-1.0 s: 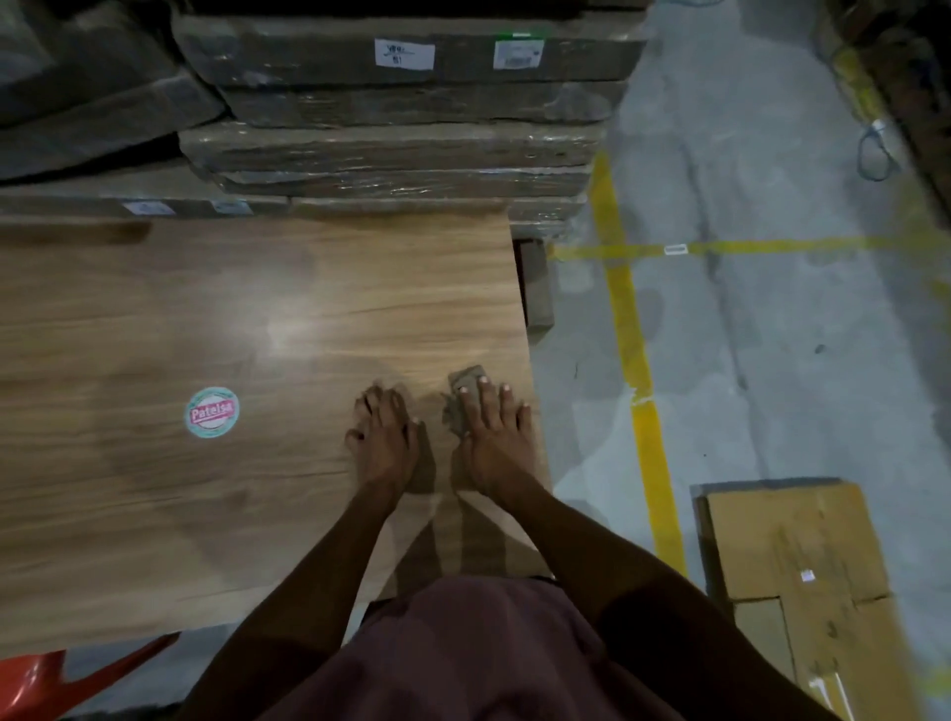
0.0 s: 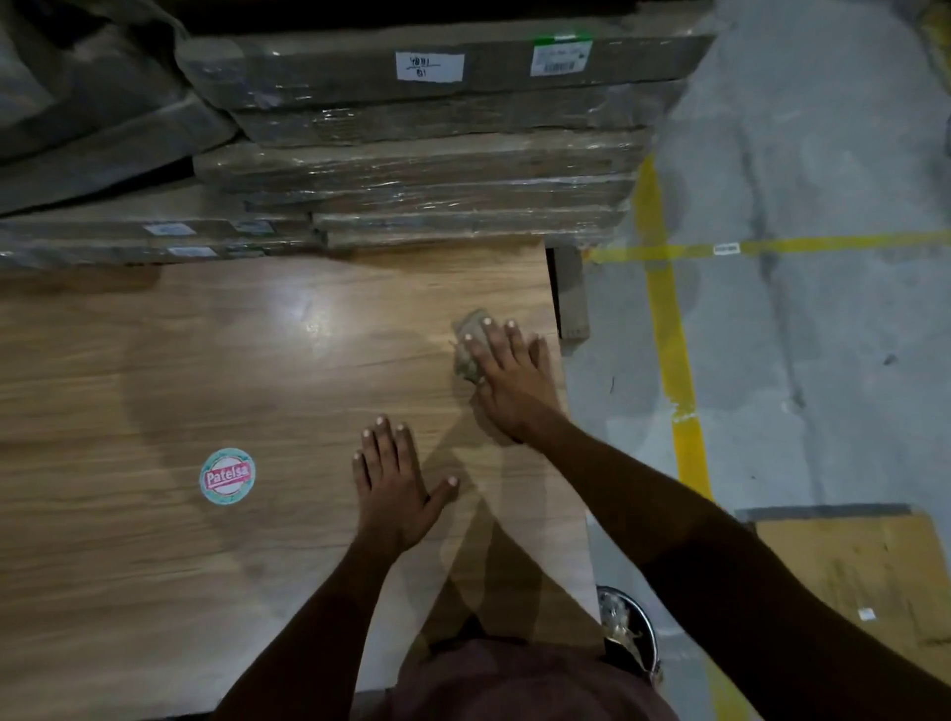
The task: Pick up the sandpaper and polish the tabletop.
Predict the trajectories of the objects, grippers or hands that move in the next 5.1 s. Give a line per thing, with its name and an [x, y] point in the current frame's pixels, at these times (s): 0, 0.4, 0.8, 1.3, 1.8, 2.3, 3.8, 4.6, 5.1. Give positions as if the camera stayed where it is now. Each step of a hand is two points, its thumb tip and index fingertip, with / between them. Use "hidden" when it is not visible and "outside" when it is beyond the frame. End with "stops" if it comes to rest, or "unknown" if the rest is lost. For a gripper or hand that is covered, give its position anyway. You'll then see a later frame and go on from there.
folded grey-brown sandpaper: [475, 342] [483, 303] [514, 270] [519, 318] [563, 503] [525, 600] outside outside outside
left hand: [454, 478]/[397, 430] [460, 490]/[393, 429] [460, 491]/[395, 427] [458, 491]/[392, 429] [443, 508]/[401, 425] [345, 608]/[354, 539] outside outside outside
right hand: [482, 385]/[475, 339] [484, 342]/[484, 297] [499, 292]/[519, 256] [499, 352]/[526, 316] [534, 534]/[575, 501] [494, 615]/[548, 595] outside outside outside

